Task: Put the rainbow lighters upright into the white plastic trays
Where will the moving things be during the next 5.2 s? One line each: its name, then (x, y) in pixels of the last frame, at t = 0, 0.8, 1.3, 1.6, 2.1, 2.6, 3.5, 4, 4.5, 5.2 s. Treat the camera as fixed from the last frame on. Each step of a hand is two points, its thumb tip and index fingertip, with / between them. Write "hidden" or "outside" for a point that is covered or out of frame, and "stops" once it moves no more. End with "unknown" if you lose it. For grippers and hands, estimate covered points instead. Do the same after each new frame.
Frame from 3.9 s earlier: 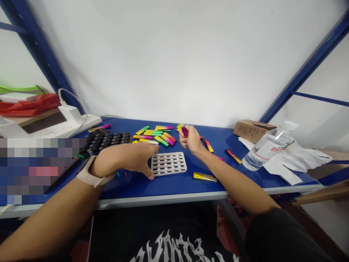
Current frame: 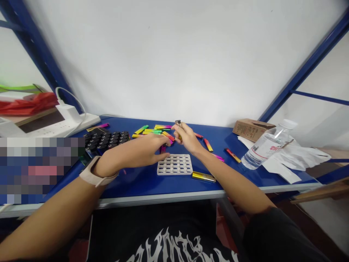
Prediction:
silver and yellow lighter: (178, 129) (182, 132) (176, 133) (164, 144) (160, 147) stops
left hand: (168, 154)/(168, 151) (161, 151)/(163, 144) (158, 157)/(156, 151) (157, 156)/(157, 151) (157, 156)/(155, 152) stops
right hand: (172, 123)/(173, 130) (180, 122)/(182, 133) (175, 119)/(174, 132) (162, 135)/(167, 142) (162, 141)/(164, 143) (164, 141)/(166, 144) (169, 140)/(161, 142) (168, 147)/(172, 148) (171, 148)/(176, 148) (174, 135)/(176, 139)

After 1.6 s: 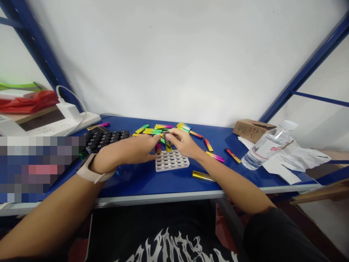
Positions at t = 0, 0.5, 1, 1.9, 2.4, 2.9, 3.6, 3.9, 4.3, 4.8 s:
green and yellow lighter: hidden hidden hidden hidden hidden hidden (173, 149) (174, 147) (174, 145) (174, 139)
right hand: (164, 134)/(168, 141) (164, 140)/(165, 143) (165, 140)/(167, 143) (170, 140)/(162, 141) (168, 146)/(173, 148) (172, 148)/(177, 148) (175, 134)/(177, 138) (169, 147)/(170, 150) (173, 149)/(173, 147) (172, 141)/(177, 143)

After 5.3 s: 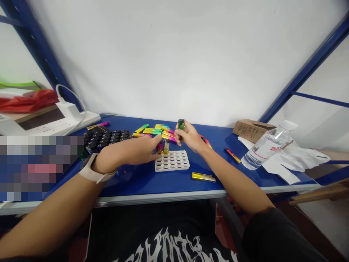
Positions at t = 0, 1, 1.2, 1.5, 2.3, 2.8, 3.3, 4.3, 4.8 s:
green and yellow lighter: (181, 128) (185, 129) (184, 129) (183, 129) (169, 141) stops
left hand: (161, 154)/(156, 152) (158, 147)/(153, 147) (159, 147)/(154, 147) (159, 147)/(154, 148) (158, 148)/(153, 148) (159, 147)/(153, 149) (159, 148)/(154, 148) (158, 148)/(155, 147) (161, 149)/(166, 136)
right hand: (172, 131)/(177, 128) (183, 119)/(185, 132) (182, 119)/(184, 133) (180, 117)/(180, 131) (168, 134)/(169, 133) (172, 130)/(170, 135) (172, 143)/(179, 144) (181, 136)/(183, 138) (182, 141)/(179, 139)

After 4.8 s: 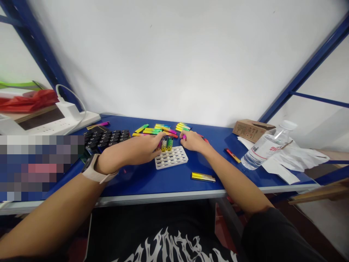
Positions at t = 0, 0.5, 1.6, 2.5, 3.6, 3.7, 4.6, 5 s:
purple and yellow lighter: (183, 138) (183, 137) (186, 126) (189, 128) (175, 142) stops
left hand: (162, 149)/(166, 136) (162, 150)/(173, 135) (162, 151)/(158, 146) (162, 151)/(159, 145) (162, 151)/(157, 148) (161, 151)/(157, 148) (161, 151)/(160, 143) (161, 152)/(160, 143)
right hand: (182, 141)/(180, 139) (182, 141)/(183, 138) (180, 125)/(183, 124) (188, 115)/(189, 129) (172, 135)/(169, 136) (172, 135)/(170, 137) (178, 139)/(176, 138) (178, 139)/(179, 141)

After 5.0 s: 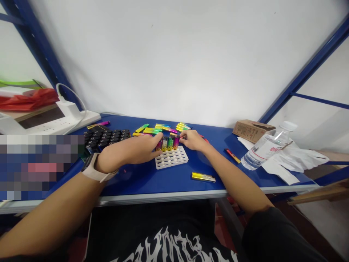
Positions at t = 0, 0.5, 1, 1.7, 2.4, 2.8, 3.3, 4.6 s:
red and yellow lighter: (178, 135) (183, 129) (188, 122) (191, 127) (191, 127) (183, 130) (180, 140) (181, 140)
right hand: (178, 139)/(180, 141) (184, 118)/(186, 123) (181, 118)/(185, 124) (190, 113)/(191, 128) (189, 114)/(190, 128) (178, 123)/(184, 130) (178, 137)/(177, 137) (181, 142)/(180, 139)

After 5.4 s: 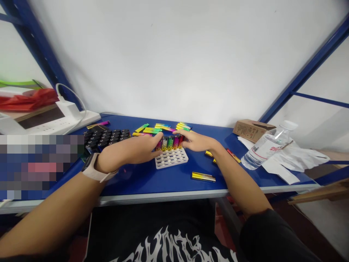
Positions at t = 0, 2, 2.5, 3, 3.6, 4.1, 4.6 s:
white plastic tray: (171, 157) (171, 157) (171, 157) (171, 157) (176, 148) stops
magenta and yellow lighter: (159, 146) (159, 145) (160, 145) (160, 145) (165, 136) stops
silver and yellow lighter: hidden (197, 120) (190, 118) (184, 135) (188, 131) (189, 129) (190, 118)
left hand: (161, 151)/(160, 143) (161, 150)/(159, 144) (157, 147)/(159, 144) (158, 147)/(160, 141) (161, 149)/(162, 130) (159, 154)/(162, 149) (159, 155)/(164, 149)
right hand: (182, 142)/(171, 135) (191, 113)/(190, 119) (188, 115)/(184, 124) (172, 142)/(178, 141) (180, 135)/(180, 135) (178, 130)/(181, 133) (190, 112)/(190, 122)

